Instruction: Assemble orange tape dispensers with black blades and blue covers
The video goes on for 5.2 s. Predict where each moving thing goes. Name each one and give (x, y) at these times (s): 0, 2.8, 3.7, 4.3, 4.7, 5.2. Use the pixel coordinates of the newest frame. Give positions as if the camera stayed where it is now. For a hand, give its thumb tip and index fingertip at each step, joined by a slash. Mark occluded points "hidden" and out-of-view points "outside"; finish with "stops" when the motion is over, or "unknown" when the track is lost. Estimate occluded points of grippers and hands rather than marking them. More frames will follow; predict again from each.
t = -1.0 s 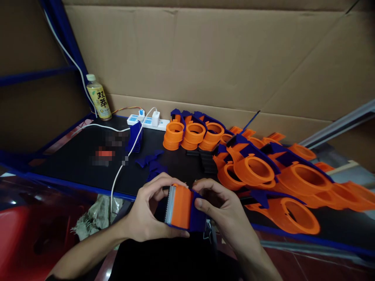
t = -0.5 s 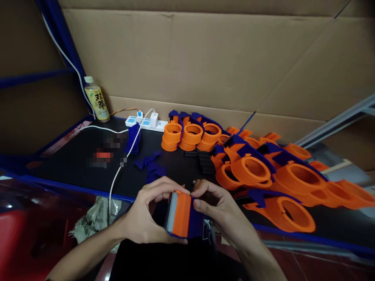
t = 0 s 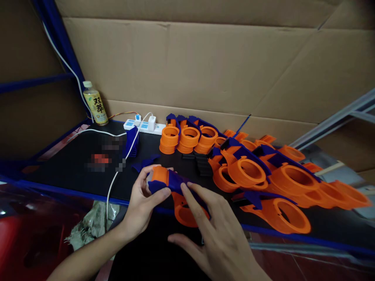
orange tape dispenser with blue cover: (177, 195) (230, 133) stops
orange tape dispenser with blue cover: (245, 167) (238, 164) (251, 165) (240, 166) (224, 172) (232, 165)
left hand: (170, 189)/(160, 167) (180, 194)/(185, 190) stops
right hand: (176, 225)/(181, 184) (232, 161)/(248, 167) (255, 175)/(258, 170) (238, 180)/(249, 183) (222, 186)/(229, 191) (232, 174)/(240, 177)

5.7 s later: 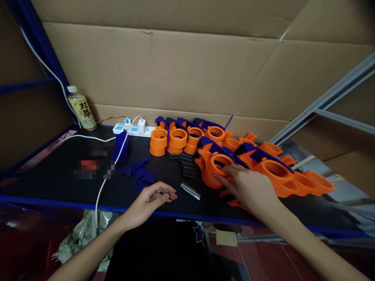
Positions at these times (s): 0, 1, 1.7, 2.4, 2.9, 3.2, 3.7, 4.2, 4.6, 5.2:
orange tape dispenser body: (232, 144) hidden hidden (155, 205) (156, 215) (157, 215) (159, 218) stops
serrated metal blade: hidden hidden hidden hidden hidden (185, 186) (187, 187) (175, 183) (164, 180) (164, 179)
left hand: (170, 194)/(175, 191) (170, 194)/(176, 191) (170, 194)/(175, 191) (148, 175)/(155, 170) (159, 181)/(162, 177) (161, 182)/(164, 178) (164, 185)/(168, 183) (168, 191)/(172, 186) (165, 187)/(168, 178) (162, 184)/(165, 178)

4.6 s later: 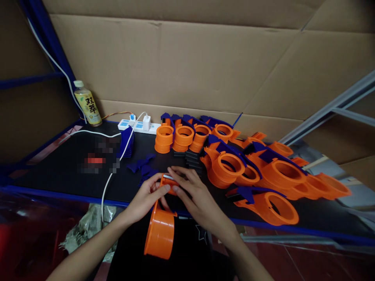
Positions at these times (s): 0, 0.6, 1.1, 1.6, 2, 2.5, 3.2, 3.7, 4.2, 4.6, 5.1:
orange tape dispenser body: (162, 219) (163, 218) (167, 215) (161, 213) (154, 215) stops
serrated metal blade: (171, 178) (170, 177) (170, 174) (163, 172) (155, 170) (154, 169) (153, 168) (154, 169) (156, 168) (158, 169) (159, 171)
black plastic plate: hidden hidden (172, 180) (162, 177) (155, 176) (154, 174) (154, 173) (155, 173) (156, 173) (158, 174) (159, 176)
small blue side cap: hidden hidden hidden hidden hidden hidden (173, 167) (174, 169) (173, 172) (171, 176) (170, 179)
left hand: (171, 185)/(173, 176) (168, 182)/(171, 176) (171, 183)/(172, 176) (164, 180)/(166, 174) (160, 181)/(161, 177) (162, 181)/(162, 179) stops
right hand: (178, 184)/(170, 168) (198, 177)/(195, 171) (182, 185)/(176, 177) (178, 186)/(166, 179) (156, 158)/(148, 153) (164, 166)/(164, 163) (173, 170)/(169, 157) (174, 175)/(169, 162) (174, 176)/(171, 163) (171, 182)/(167, 166) (171, 186)/(167, 172)

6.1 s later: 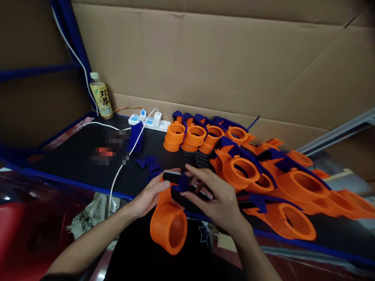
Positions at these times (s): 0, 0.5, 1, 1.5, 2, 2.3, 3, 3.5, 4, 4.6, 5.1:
orange tape dispenser body: (168, 215) (165, 218) (162, 216) (162, 214) (172, 207) (172, 207) (176, 211) (181, 214) (182, 215) (182, 213) (184, 218)
serrated metal blade: (172, 173) hidden hidden hidden hidden hidden hidden hidden hidden (162, 181) (172, 197)
small blue side cap: (183, 183) (169, 187) (165, 184) (164, 183) (160, 178) (161, 179) (162, 182) (166, 189) (167, 189) (168, 191) (176, 218)
long blue cover: hidden (136, 133) (137, 132) (149, 135) (180, 176) (178, 183) (186, 195) (192, 201) (193, 201) (192, 200) (203, 222)
left hand: (172, 183)/(178, 172) (181, 190)/(182, 179) (173, 182)/(176, 176) (172, 179)/(176, 175) (165, 174)/(167, 168) (165, 175)/(167, 167) (168, 180)/(168, 169) (177, 196)/(171, 172) (176, 192)/(172, 172) (181, 199)/(173, 170) (191, 232)/(185, 182)
right hand: (185, 191)/(185, 165) (164, 148)/(157, 144) (137, 134)/(142, 137) (156, 134)/(155, 131) (187, 174)/(184, 173) (180, 193)/(182, 181) (186, 209)/(184, 191) (190, 214)/(189, 195) (190, 215)/(190, 196) (191, 216)/(191, 197) (197, 203)/(198, 201)

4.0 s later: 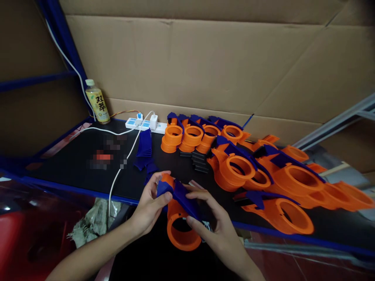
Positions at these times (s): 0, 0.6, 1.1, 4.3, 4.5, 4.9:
orange tape dispenser body: (180, 215) (180, 213) (182, 218) (247, 146) stops
serrated metal blade: hidden (158, 183) (169, 198) hidden hidden hidden
small blue side cap: (163, 190) (165, 192) (173, 218) hidden hidden hidden
long blue cover: (187, 200) (187, 199) (196, 219) hidden hidden hidden
orange tape dispenser body: (253, 145) (253, 145) (253, 145) (276, 129) (295, 107) (173, 200)
left hand: (172, 192)/(168, 173) (177, 199)/(169, 171) (187, 231)/(181, 182) (181, 190)/(188, 195) (180, 191)/(187, 189) (169, 185)/(176, 169)
right hand: (186, 214)/(186, 196) (187, 215)/(188, 197) (192, 202)/(195, 200) (282, 119)/(294, 119) (290, 117)/(307, 106) (188, 215)/(183, 186)

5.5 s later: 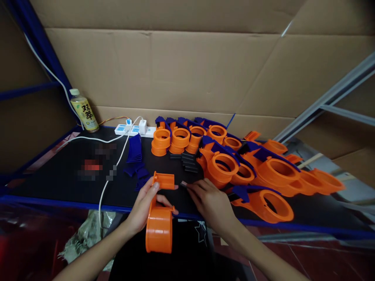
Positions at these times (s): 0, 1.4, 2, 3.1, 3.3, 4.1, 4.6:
orange tape dispenser body: (160, 217) (158, 226) (160, 220) (167, 214) (167, 214) (158, 222) (155, 230)
serrated metal blade: (186, 185) (171, 180) (164, 175) (161, 172) (161, 173) (162, 175) (164, 183)
black plastic plate: (175, 157) (175, 157) (176, 159) (159, 178) (159, 178) (160, 181) (161, 189)
left hand: (161, 181)/(168, 180) (164, 186)/(171, 182) (160, 182)/(167, 179) (161, 185)/(163, 174) (161, 185)/(162, 174) (157, 186)/(166, 182) (162, 193)/(166, 189)
right hand: (190, 188)/(186, 185) (176, 164)/(169, 159) (176, 162)/(172, 156) (171, 180)/(166, 175) (173, 183)/(164, 180) (180, 174)/(169, 173) (161, 185)/(155, 182)

